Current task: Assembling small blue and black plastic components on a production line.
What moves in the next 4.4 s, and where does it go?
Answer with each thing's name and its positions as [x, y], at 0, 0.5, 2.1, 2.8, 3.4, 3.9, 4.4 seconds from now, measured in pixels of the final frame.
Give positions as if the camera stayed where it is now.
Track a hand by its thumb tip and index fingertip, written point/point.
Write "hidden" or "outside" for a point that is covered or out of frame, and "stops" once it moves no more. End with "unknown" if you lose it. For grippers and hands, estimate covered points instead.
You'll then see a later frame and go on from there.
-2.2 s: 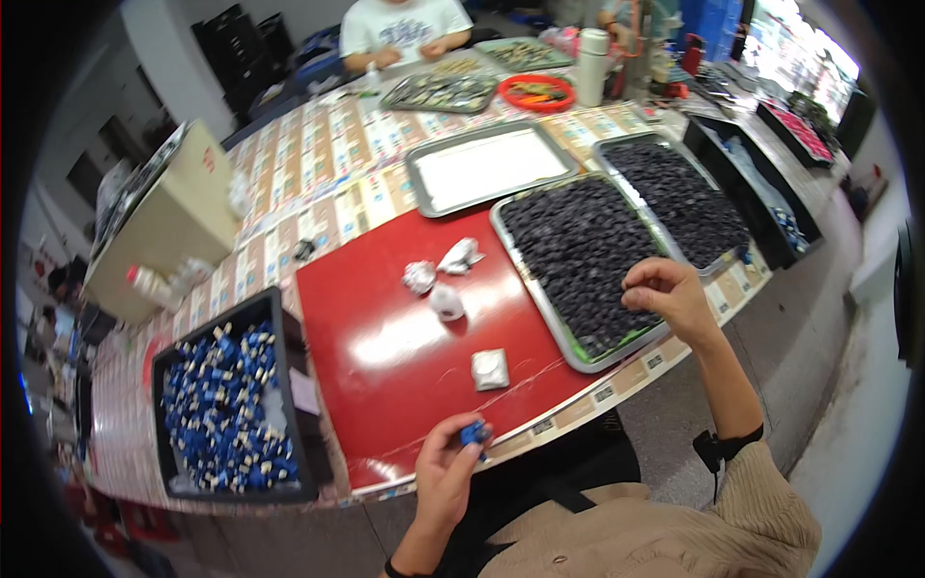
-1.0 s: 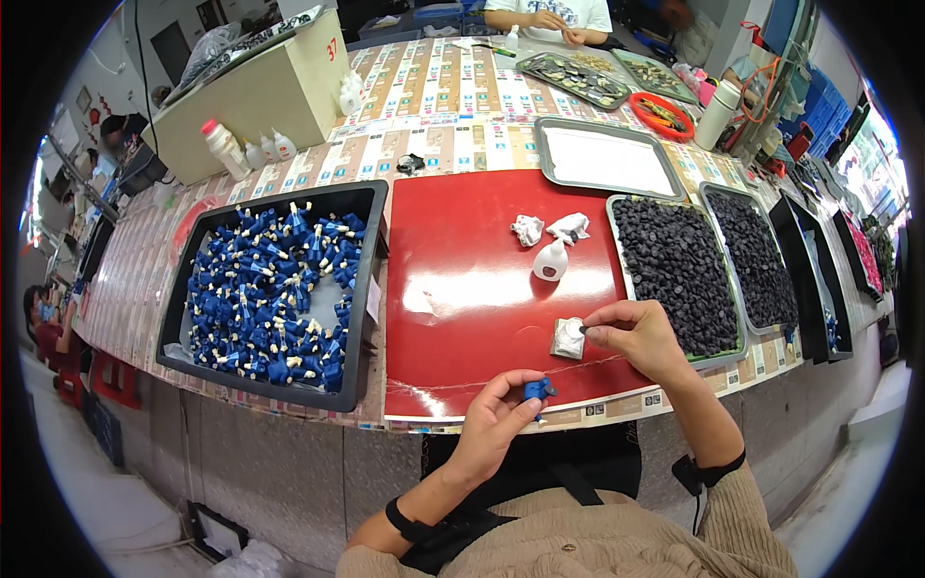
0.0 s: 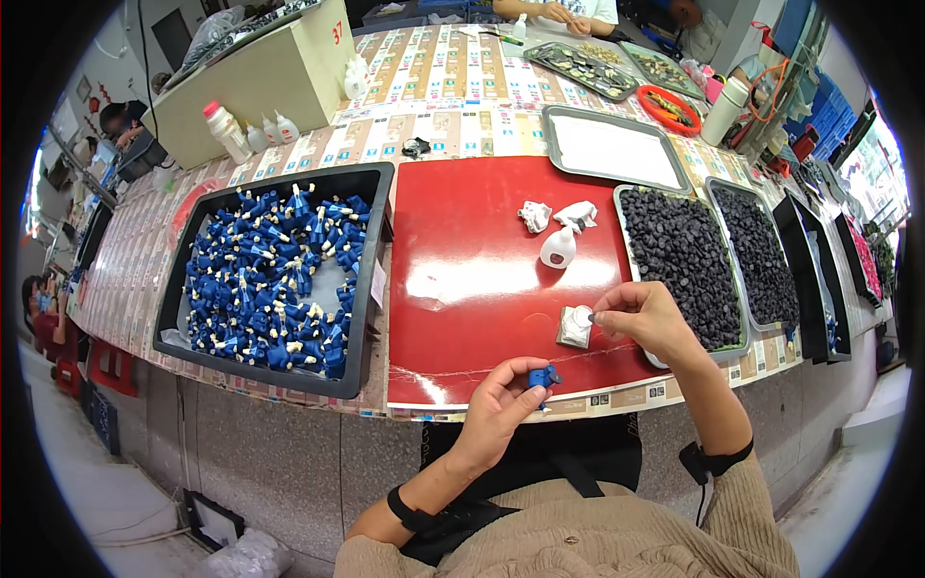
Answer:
blue toy figure body: [542, 377] [545, 374] [565, 408] [592, 409] [740, 284] hidden hidden
small black plastic piece: [591, 316] [598, 335] [584, 399] [603, 400] hidden hidden hidden
left hand: [541, 389]/[546, 365] [544, 386]/[550, 361] [565, 425]/[572, 391] [585, 428]/[597, 403] [515, 385]/[517, 340] [292, 328]/[285, 303] [290, 279]/[296, 250]
right hand: [600, 316]/[599, 314] [604, 336]/[601, 332] [592, 400]/[592, 392] [609, 404]/[609, 394] [743, 301]/[749, 288] unknown

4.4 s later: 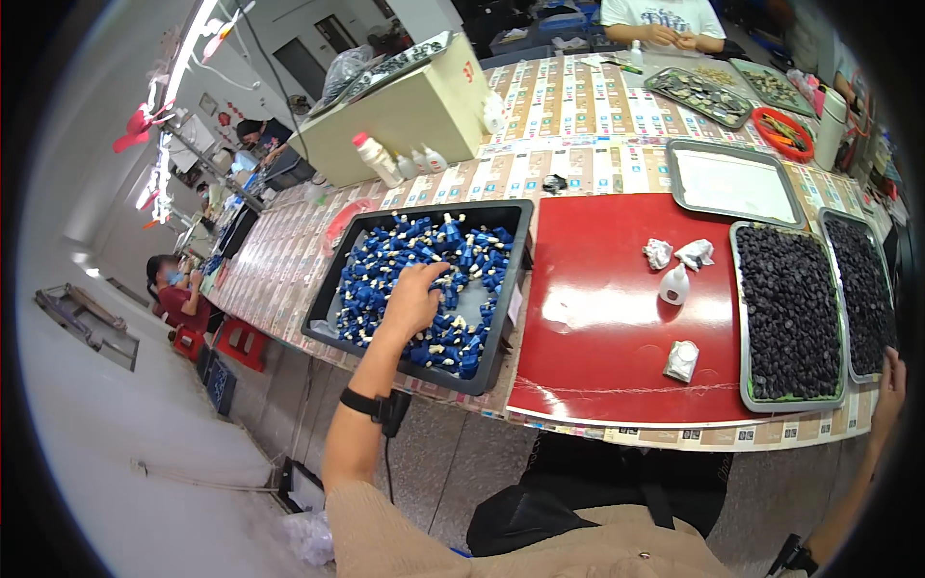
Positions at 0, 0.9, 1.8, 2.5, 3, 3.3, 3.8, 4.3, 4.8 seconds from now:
blue toy figure body: hidden [451, 313] [640, 396] [641, 394] [637, 396] [636, 396] [640, 395] [648, 398] [651, 402]
small black plastic piece: hidden hidden [700, 369] [691, 349] [690, 348] [694, 351] [698, 361] [662, 402] [663, 406]
left hand: [437, 293]/[444, 269] [444, 313]/[446, 300] [638, 400]/[648, 378] [626, 392]/[646, 376] [627, 397]/[647, 380] [626, 396]/[646, 380] [634, 402]/[647, 382] [646, 406]/[653, 385] [648, 413]/[655, 390]
right hand: [886, 364]/[889, 350] [780, 328]/[783, 322] [705, 373]/[703, 361] [698, 349]/[695, 349] [697, 350]/[697, 349] [701, 353]/[701, 351] [705, 361]/[705, 357] [671, 402]/[672, 397] [670, 407]/[671, 403]

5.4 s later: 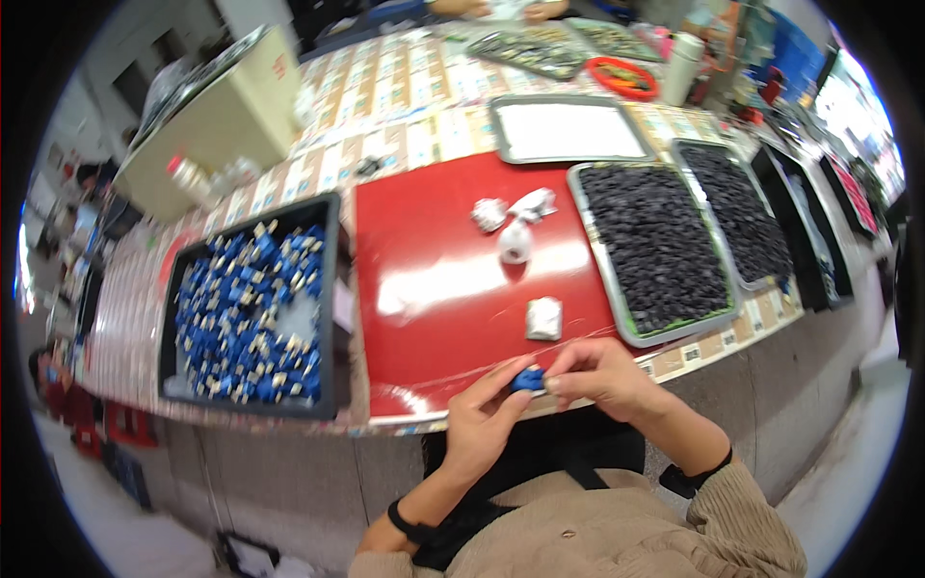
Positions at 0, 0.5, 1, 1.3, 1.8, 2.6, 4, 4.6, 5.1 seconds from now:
blue toy figure body: [529, 380] [468, 384] [471, 384] [469, 382] [482, 387] [496, 386] [493, 388] [509, 390] [518, 396]
small black plastic piece: hidden hidden hidden hidden [493, 394] [512, 389] [508, 389] [526, 396] [536, 399]
small black plastic piece: hidden hidden hidden hidden [620, 298] [553, 308] [559, 311] [527, 379] [533, 386]
left hand: [527, 396]/[527, 361] [469, 393]/[471, 365] [470, 397]/[474, 370] [467, 389]/[469, 366] [482, 398]/[482, 371] [494, 396]/[497, 370] [491, 398]/[493, 373] [512, 407]/[507, 375] [522, 415]/[515, 382]
right hand: [552, 381]/[551, 381] [709, 248]/[710, 241] [728, 229]/[725, 222] [730, 237]/[731, 224] [633, 288]/[626, 289] [561, 307]/[558, 304] [565, 309]/[564, 309] [540, 377]/[530, 372] [543, 382]/[536, 378]

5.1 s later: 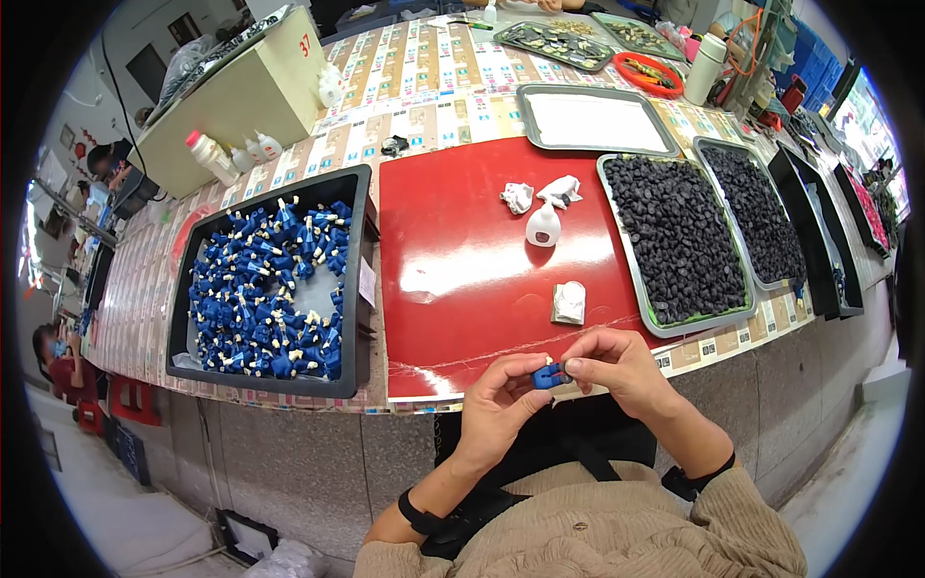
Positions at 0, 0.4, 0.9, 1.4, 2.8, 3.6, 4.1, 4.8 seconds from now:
blue toy figure body: [546, 376] [557, 396] [565, 389] [602, 347] hidden hidden hidden hidden
small black plastic piece: [562, 367] [573, 384] [582, 383] hidden hidden hidden hidden hidden
left hand: [549, 395]/[544, 361] [555, 416]/[555, 384] [557, 412]/[560, 381] [532, 404]/[528, 362] [291, 329]/[289, 312] [293, 292]/[307, 284] [300, 319]/[305, 303] [488, 372]/[494, 340]
right hand: [573, 363]/[565, 359] [583, 376]/[578, 376] [590, 381]/[582, 375] [619, 360]/[611, 332] [800, 255]/[799, 249] [707, 261]/[706, 253] [679, 226]/[678, 213] [631, 326]/[622, 309]

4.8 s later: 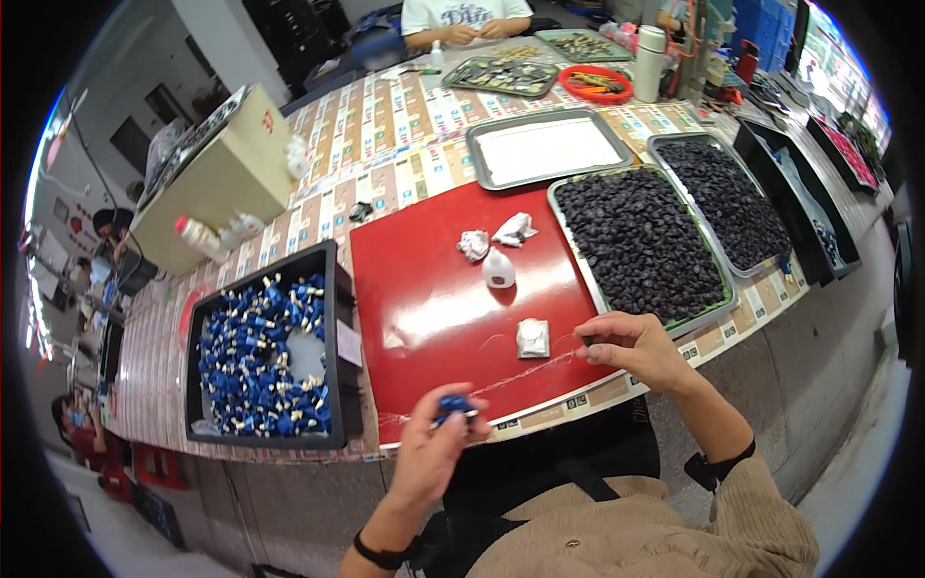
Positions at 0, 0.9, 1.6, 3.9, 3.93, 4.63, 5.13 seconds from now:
blue toy figure body: [455, 409] [499, 389] [495, 392] [508, 395] [508, 394] [518, 410] [509, 416]
small black plastic piece: [588, 340] [567, 341] [553, 325] [522, 392] [523, 392] [536, 407] hidden
left hand: [456, 414]/[460, 385] [499, 398]/[501, 373] [489, 396]/[497, 372] [511, 407]/[508, 379] [511, 407]/[508, 380] [524, 424]/[519, 392] [509, 430]/[506, 400]
right hand: [592, 350]/[582, 335] [570, 348]/[567, 334] [559, 326]/[553, 319] [533, 391]/[528, 383] [532, 392]/[528, 384] [544, 405]/[546, 402] [529, 417]/[525, 413]

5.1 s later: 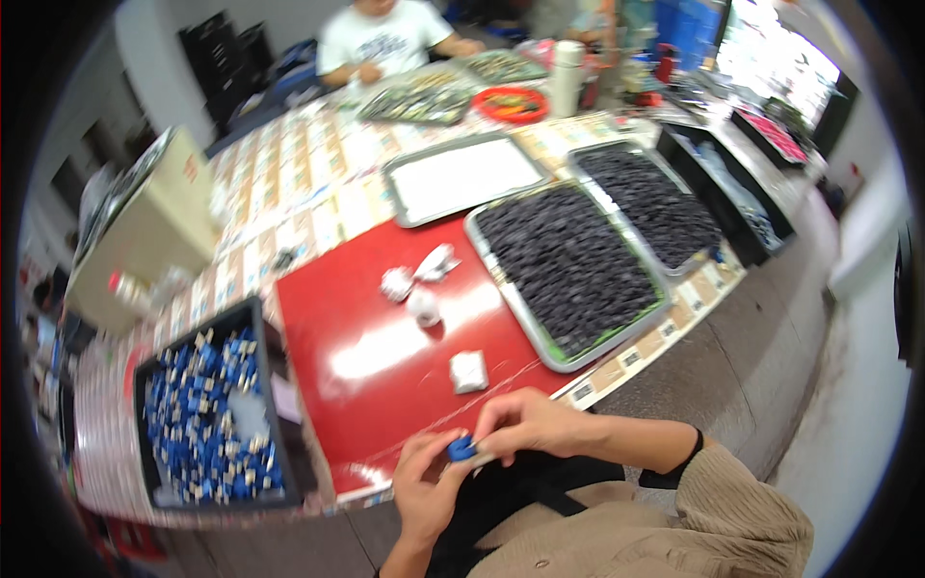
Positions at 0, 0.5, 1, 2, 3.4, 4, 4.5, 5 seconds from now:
blue toy figure body: [461, 449] [435, 442] [438, 441] [449, 442] [459, 440] [472, 446] [476, 447] [513, 402]
small black plastic piece: hidden hidden hidden [464, 440] [476, 441] [491, 446] [494, 445] hidden
small black plastic piece: hidden hidden hidden [476, 357] [477, 423] [487, 434] [489, 435] hidden
left hand: [464, 462]/[456, 434] [441, 453]/[436, 427] [445, 454]/[438, 427] [455, 454]/[445, 428] [464, 453]/[454, 424] [479, 459]/[466, 429] [487, 463]/[477, 431] [478, 453]/[466, 418]
right hand: [482, 448]/[476, 444] [674, 221]/[672, 211] [666, 223]/[666, 211] [482, 355]/[482, 353] [485, 418]/[481, 414] [491, 428]/[488, 424] [496, 427]/[492, 428] [536, 395]/[524, 382]

